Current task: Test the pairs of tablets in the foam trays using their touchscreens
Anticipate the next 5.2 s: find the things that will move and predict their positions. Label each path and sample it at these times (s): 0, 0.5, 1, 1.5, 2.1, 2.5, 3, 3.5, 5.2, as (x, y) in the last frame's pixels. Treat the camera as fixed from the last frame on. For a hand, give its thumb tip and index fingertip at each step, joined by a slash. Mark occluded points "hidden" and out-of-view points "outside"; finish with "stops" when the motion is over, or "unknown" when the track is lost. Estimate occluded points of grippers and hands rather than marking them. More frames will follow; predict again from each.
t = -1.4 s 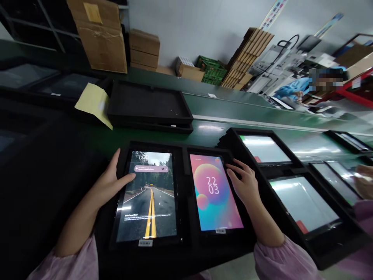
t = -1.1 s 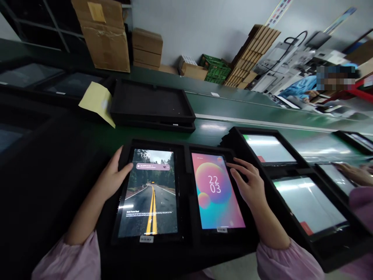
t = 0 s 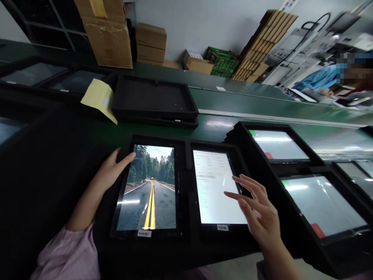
left hand: (134, 151)/(129, 145) (134, 156)/(128, 149) (133, 155)/(128, 148) (133, 156)/(129, 149) (131, 155)/(129, 150) (131, 166)/(120, 147) (123, 219)/(124, 166) (124, 215)/(125, 166) (115, 163)/(114, 155)
right hand: (236, 199)/(224, 194) (235, 209)/(223, 214) (234, 203)/(222, 199) (198, 237)/(182, 231) (213, 211)/(199, 210) (217, 220)/(204, 223) (229, 217)/(214, 214) unknown

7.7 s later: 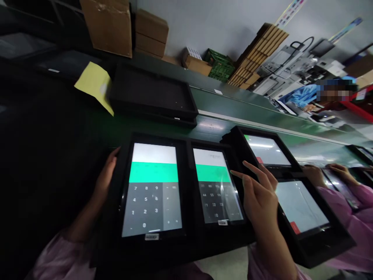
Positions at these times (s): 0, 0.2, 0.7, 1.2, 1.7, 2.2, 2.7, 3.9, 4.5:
right hand: (245, 177)/(231, 171) (201, 180)/(189, 174) (180, 178)/(171, 174) (174, 187)/(163, 181) (182, 177)/(172, 175) (176, 180)/(166, 174) (176, 180)/(167, 174) (221, 168)/(209, 162) (222, 166)/(210, 161)

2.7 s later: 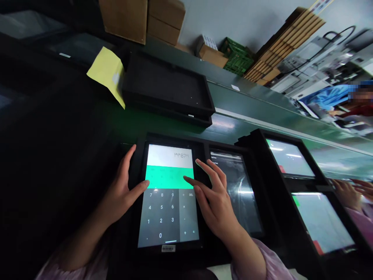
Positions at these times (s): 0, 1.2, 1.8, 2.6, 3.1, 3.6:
left hand: (148, 177)/(134, 146) (141, 158)/(135, 144) (159, 156)/(147, 128) (154, 140)/(148, 123) (152, 150)/(151, 129) (162, 153)/(137, 124)
right hand: (196, 187)/(184, 178) (249, 179)/(233, 169) (248, 175)/(231, 167) (234, 179)/(219, 174) (246, 176)/(231, 174) (241, 176)/(228, 171)

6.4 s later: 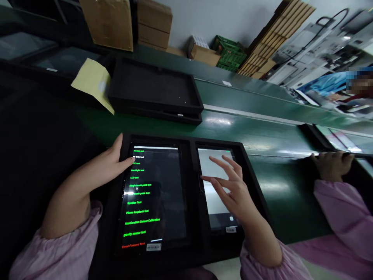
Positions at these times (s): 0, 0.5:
right hand: (212, 179)/(202, 178) (224, 175)/(211, 174)

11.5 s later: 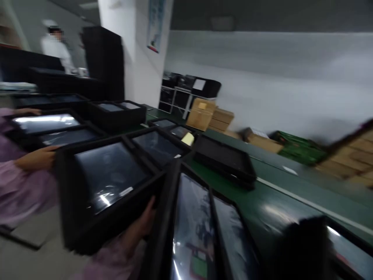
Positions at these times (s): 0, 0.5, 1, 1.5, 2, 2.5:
black foam tray with two tablets: hidden (241, 230) (226, 215) stops

